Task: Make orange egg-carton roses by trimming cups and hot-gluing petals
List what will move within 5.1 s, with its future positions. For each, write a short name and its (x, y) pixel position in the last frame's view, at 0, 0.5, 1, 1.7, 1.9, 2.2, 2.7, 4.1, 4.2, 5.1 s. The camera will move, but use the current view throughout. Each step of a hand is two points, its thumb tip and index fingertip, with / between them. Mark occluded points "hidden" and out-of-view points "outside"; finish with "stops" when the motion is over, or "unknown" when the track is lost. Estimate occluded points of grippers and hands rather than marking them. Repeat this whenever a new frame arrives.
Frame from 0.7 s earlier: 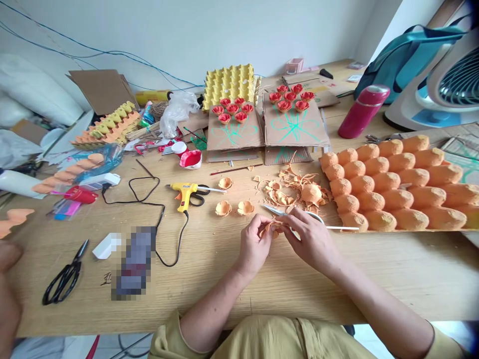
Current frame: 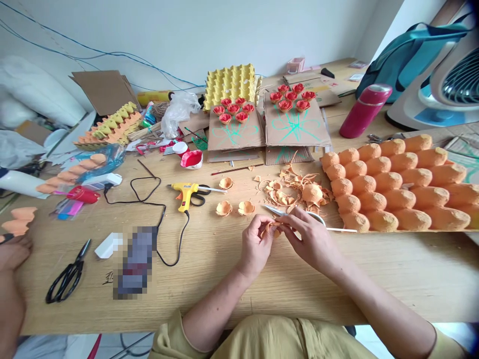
orange egg-carton flower with curled petals: (272, 228) (272, 228) (273, 229) (272, 229) (272, 228) (250, 219) (243, 207) stops
orange egg-carton petal cup: (224, 208) (224, 208) (224, 208) (224, 208) (224, 208) (224, 208) hidden (223, 209) (223, 209) (269, 226)
left hand: (277, 225)/(275, 227) (276, 224)/(274, 226) (278, 226)/(273, 227) (277, 227)/(272, 227) (277, 227)/(272, 223) (251, 213)/(256, 212) (237, 204)/(246, 202) (228, 211)/(226, 203) (227, 210)/(226, 202) (274, 230)/(277, 216)

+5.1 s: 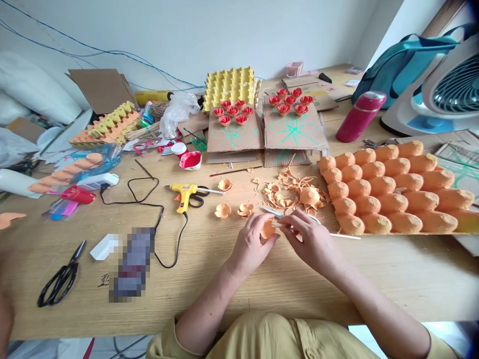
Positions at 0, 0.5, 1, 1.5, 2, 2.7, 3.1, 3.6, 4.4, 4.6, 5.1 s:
thin white stick: (336, 235) (327, 228) (329, 228) (324, 234) (324, 230) (320, 227) (319, 229) (324, 227) stops
left hand: (273, 232)/(275, 218) (269, 234)/(273, 219) (269, 235)/(269, 212) (266, 227)/(271, 222) (262, 223)/(268, 220) (263, 233)/(267, 219) (258, 232)/(266, 222) (260, 229)/(266, 222) (261, 230)/(267, 219) (260, 229)/(265, 223) (264, 229)/(266, 232)
right hand: (284, 227)/(279, 227) (278, 222)/(274, 223) (282, 225)/(277, 225) (276, 229)/(269, 225) (273, 226)/(266, 224) (272, 226)/(265, 227) (271, 228)/(264, 229) (272, 229)/(269, 234) stops

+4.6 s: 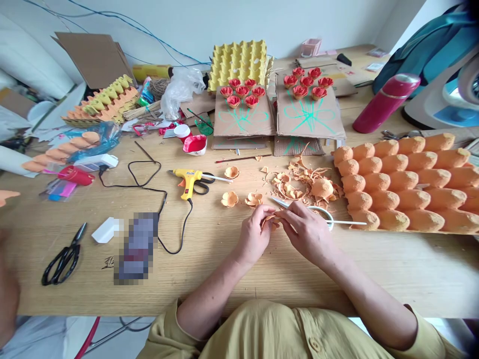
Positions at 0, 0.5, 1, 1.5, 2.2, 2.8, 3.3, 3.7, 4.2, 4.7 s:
thin white stick: (338, 221) (340, 221) (342, 220) (341, 221) (336, 218) (338, 218) (336, 218) (338, 233) (348, 231) (345, 231)
left hand: (269, 220)/(276, 213) (273, 220)/(276, 223) (275, 221)/(277, 223) (275, 220)/(277, 222) (274, 220)/(275, 220) (272, 220)/(274, 219) (270, 220)/(274, 218) (267, 220)/(273, 212) (275, 223)/(280, 216) (275, 225)/(279, 217)

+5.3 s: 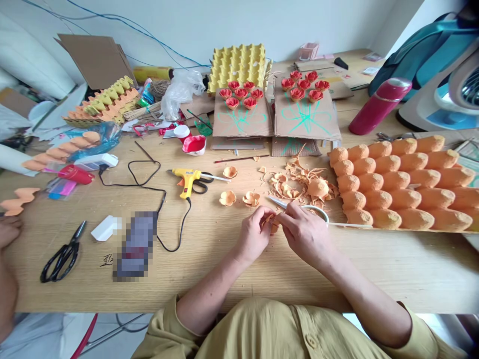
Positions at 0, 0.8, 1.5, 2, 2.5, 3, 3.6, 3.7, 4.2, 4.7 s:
thin white stick: (338, 225) (338, 223) (335, 222) (337, 219) (336, 222) (335, 220) (332, 218) (333, 217) (336, 219) (339, 232)
left hand: (271, 221)/(276, 219) (273, 216)/(275, 216) (274, 215)/(274, 219) (277, 217)/(274, 220) (275, 217)/(274, 219) (272, 218)/(272, 216) (271, 216)/(269, 216) (272, 216)/(269, 216) (269, 214)/(273, 210) (271, 217)/(271, 207)
right hand: (284, 219)/(279, 222) (284, 218)/(278, 220) (283, 217)/(277, 219) (284, 217)/(279, 224) (282, 217)/(276, 220) (283, 216)/(272, 214) (282, 215)/(271, 215) (282, 215)/(271, 216) (284, 212)/(278, 212) (284, 217)/(278, 216)

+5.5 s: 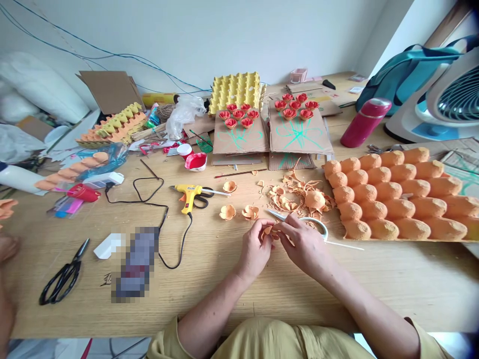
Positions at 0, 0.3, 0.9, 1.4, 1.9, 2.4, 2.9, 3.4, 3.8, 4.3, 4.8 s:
thin white stick: (337, 244) (338, 241) (336, 236) (336, 236) (334, 237) (333, 236) (336, 236) stops

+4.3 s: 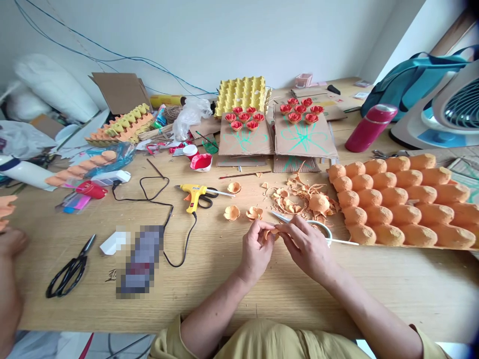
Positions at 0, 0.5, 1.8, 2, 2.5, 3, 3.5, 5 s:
right hand: (283, 233)/(276, 232) (283, 233)/(276, 233) (286, 232)/(279, 233) (287, 234)/(278, 235) (287, 236)/(283, 242) (286, 235)/(278, 238) stops

